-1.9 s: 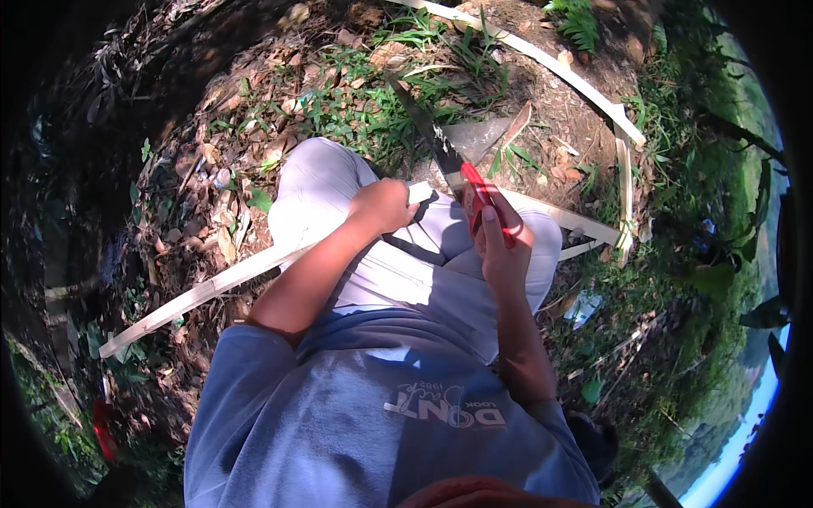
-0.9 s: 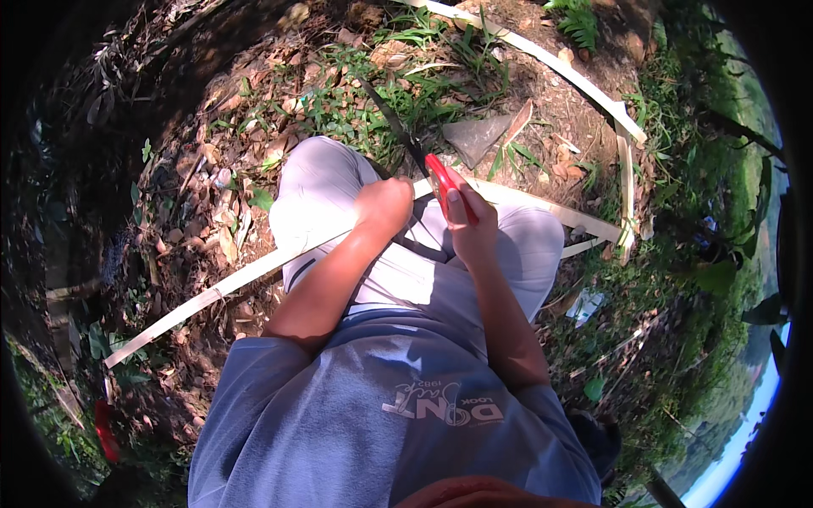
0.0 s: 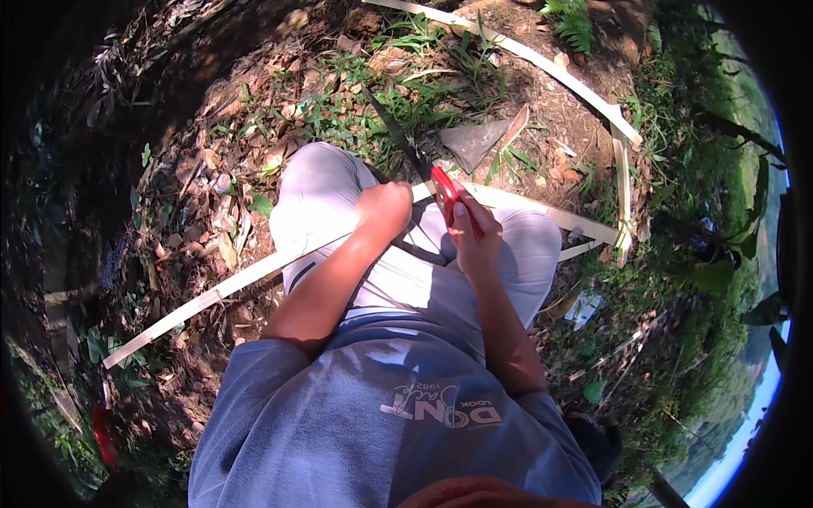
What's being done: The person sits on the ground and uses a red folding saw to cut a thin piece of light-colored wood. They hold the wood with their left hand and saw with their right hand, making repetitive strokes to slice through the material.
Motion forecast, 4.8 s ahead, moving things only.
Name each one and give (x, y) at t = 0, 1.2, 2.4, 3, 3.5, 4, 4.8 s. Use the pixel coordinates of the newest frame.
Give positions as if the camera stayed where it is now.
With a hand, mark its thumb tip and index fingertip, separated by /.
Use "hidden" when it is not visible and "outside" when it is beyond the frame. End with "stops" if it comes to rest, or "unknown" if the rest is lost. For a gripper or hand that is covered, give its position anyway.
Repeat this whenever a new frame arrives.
red-handled saw: (428, 169) (506, 268) (436, 184) (465, 232) (435, 180) (483, 245) (452, 213)
left hand: (401, 200)/(398, 201) (403, 195)/(392, 189) (396, 198)/(394, 199) (406, 199)/(395, 194) (400, 189)/(392, 186) (397, 187)/(386, 181) (396, 181)/(384, 176)
right hand: (457, 205)/(457, 186) (549, 322)/(545, 294) (458, 230)/(459, 208) (495, 288)/(494, 257) (459, 223)/(462, 198) (517, 303)/(518, 270) (482, 260)/(479, 233)

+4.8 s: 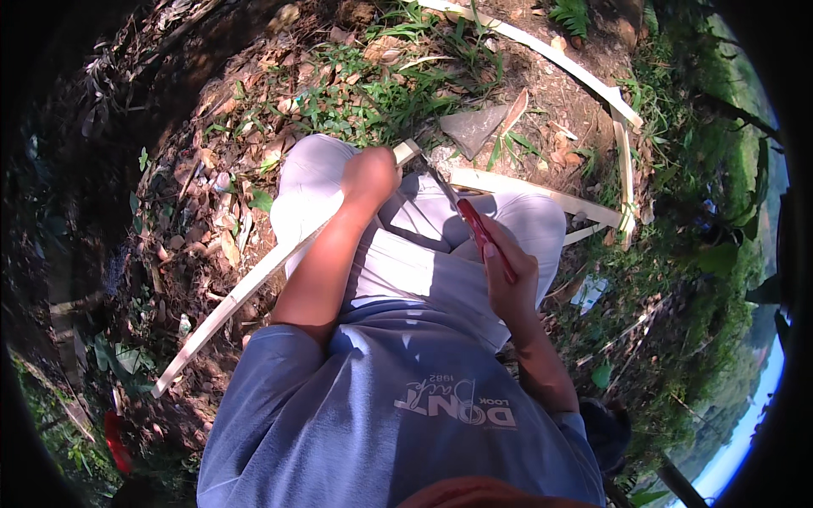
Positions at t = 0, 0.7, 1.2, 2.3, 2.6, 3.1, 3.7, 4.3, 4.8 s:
red-handled saw: (456, 201) (470, 160) hidden (420, 156) (552, 265) (392, 114) (372, 114) (556, 273) (422, 130)
left hand: (397, 170)/(385, 166) (395, 174)/(382, 169) (404, 181)/(392, 176) (377, 160)/(369, 161) (377, 154)/(362, 152) (380, 161)/(365, 157) (383, 163)/(365, 159) (371, 150)/(361, 151) (379, 160)/(365, 157)
right hand: (488, 247)/(484, 219) (514, 221)/(510, 193) unknown

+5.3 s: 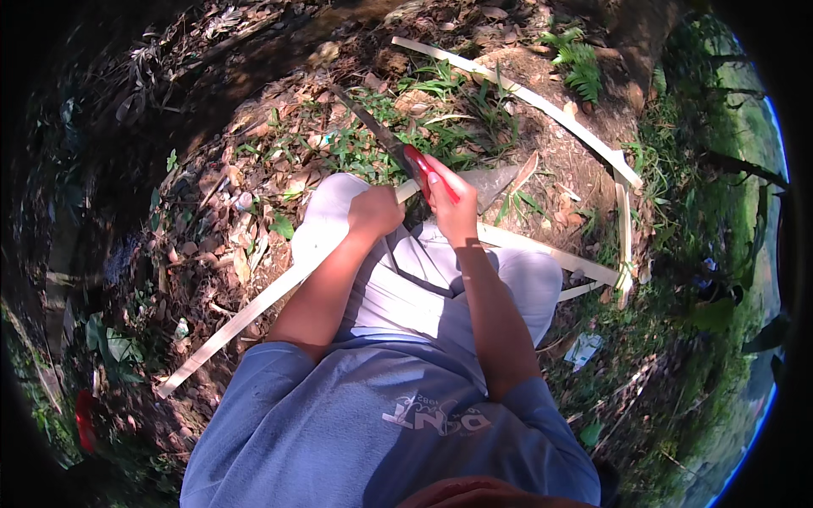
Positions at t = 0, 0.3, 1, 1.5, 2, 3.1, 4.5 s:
red-handled saw: (400, 151) (394, 155) (463, 239) (429, 198) (442, 214) (420, 180) (466, 252)
right hand: (430, 177)/(427, 161) (424, 177)/(421, 162) (500, 278)/(496, 258) (458, 234)/(455, 217) (473, 253)/(471, 234) (448, 204)/(446, 186) (500, 292)/(498, 270)

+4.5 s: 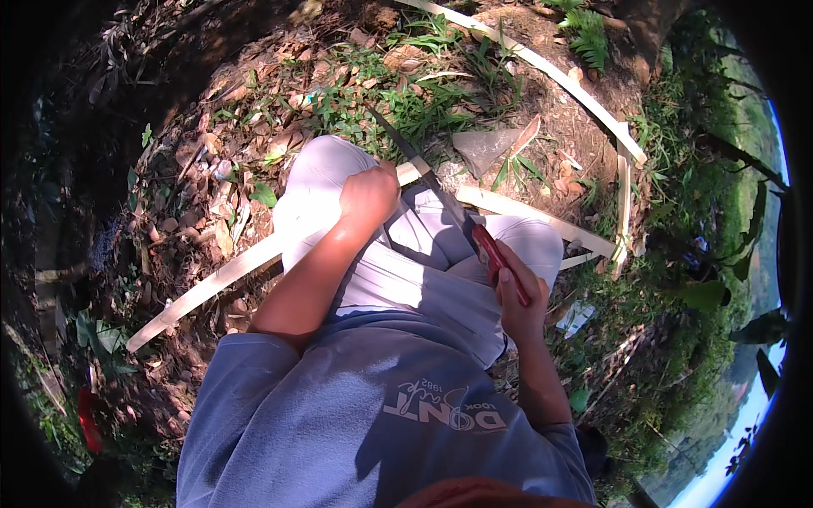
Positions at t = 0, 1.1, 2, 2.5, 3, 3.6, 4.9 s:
red-handled saw: (466, 224) (418, 153) (404, 136) (490, 289) (421, 164) (471, 238) (424, 174)
long light-colored wood strip: (267, 250) (260, 241) (259, 246) (266, 247) (234, 313) (234, 292) (248, 254)
left hand: (385, 182)/(381, 178) (393, 188)/(385, 183) (388, 182)/(380, 179) (394, 182)/(380, 176) (372, 157)/(360, 158) (385, 173)/(376, 172) (388, 178)/(377, 175)
right hand: (503, 269)/(501, 244) (443, 199)/(445, 177) (428, 169)/(429, 150) (516, 345)/(520, 314) (455, 211)/(454, 185) (498, 287)/(501, 255) (451, 219)/(453, 197)

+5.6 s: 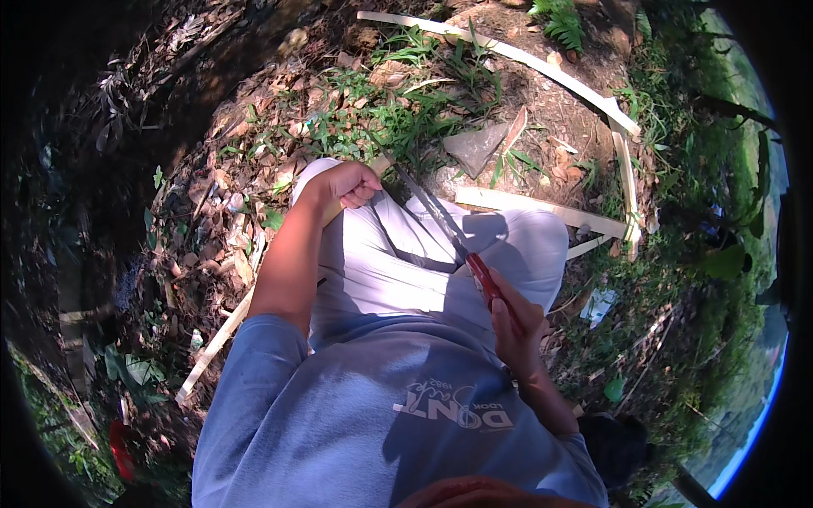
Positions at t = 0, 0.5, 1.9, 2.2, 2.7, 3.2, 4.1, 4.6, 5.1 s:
red-handled saw: (465, 251) (467, 212) (381, 145) (391, 151) (519, 270) (439, 189) (508, 282) (415, 171) (453, 223)
long light-colored wood strip: (244, 307) (240, 321) (273, 283) (273, 278) (279, 275) (273, 273) (278, 263) (272, 266) (278, 262)
left hand: (378, 185)/(358, 181) (375, 181)/(362, 185) (381, 189)/(376, 187) (378, 191)/(373, 180) (381, 189)/(376, 187) (380, 192)/(376, 191) (387, 193)/(384, 193) (388, 195)/(381, 193) (390, 199)/(385, 198)
right hand: (499, 301)/(496, 273) (513, 261)/(510, 234) (413, 160)/(407, 148) (422, 172)/(416, 157) (564, 305)/(555, 281) (480, 207)/(473, 193) (544, 335)/(542, 303) (440, 211)/(440, 189) (478, 264)/(477, 238)

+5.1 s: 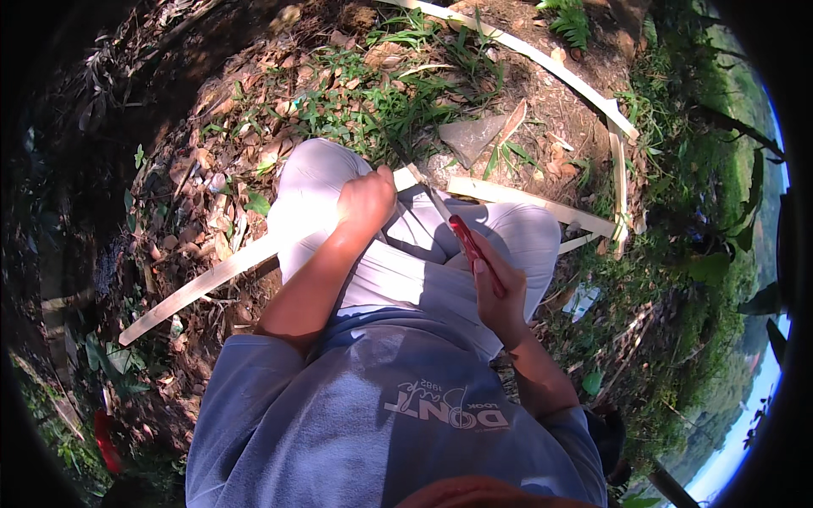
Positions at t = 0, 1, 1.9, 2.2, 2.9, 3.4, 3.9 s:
red-handled saw: (448, 216) (397, 145) (438, 201) (478, 258) (407, 151) (396, 148) (396, 148)
right hand: (475, 262)/(474, 234) (424, 183)/(424, 161) (467, 253)/(467, 226) (505, 303)/(504, 274) (437, 215)/(460, 167) (394, 333)/(394, 286) (442, 235)/(460, 194)

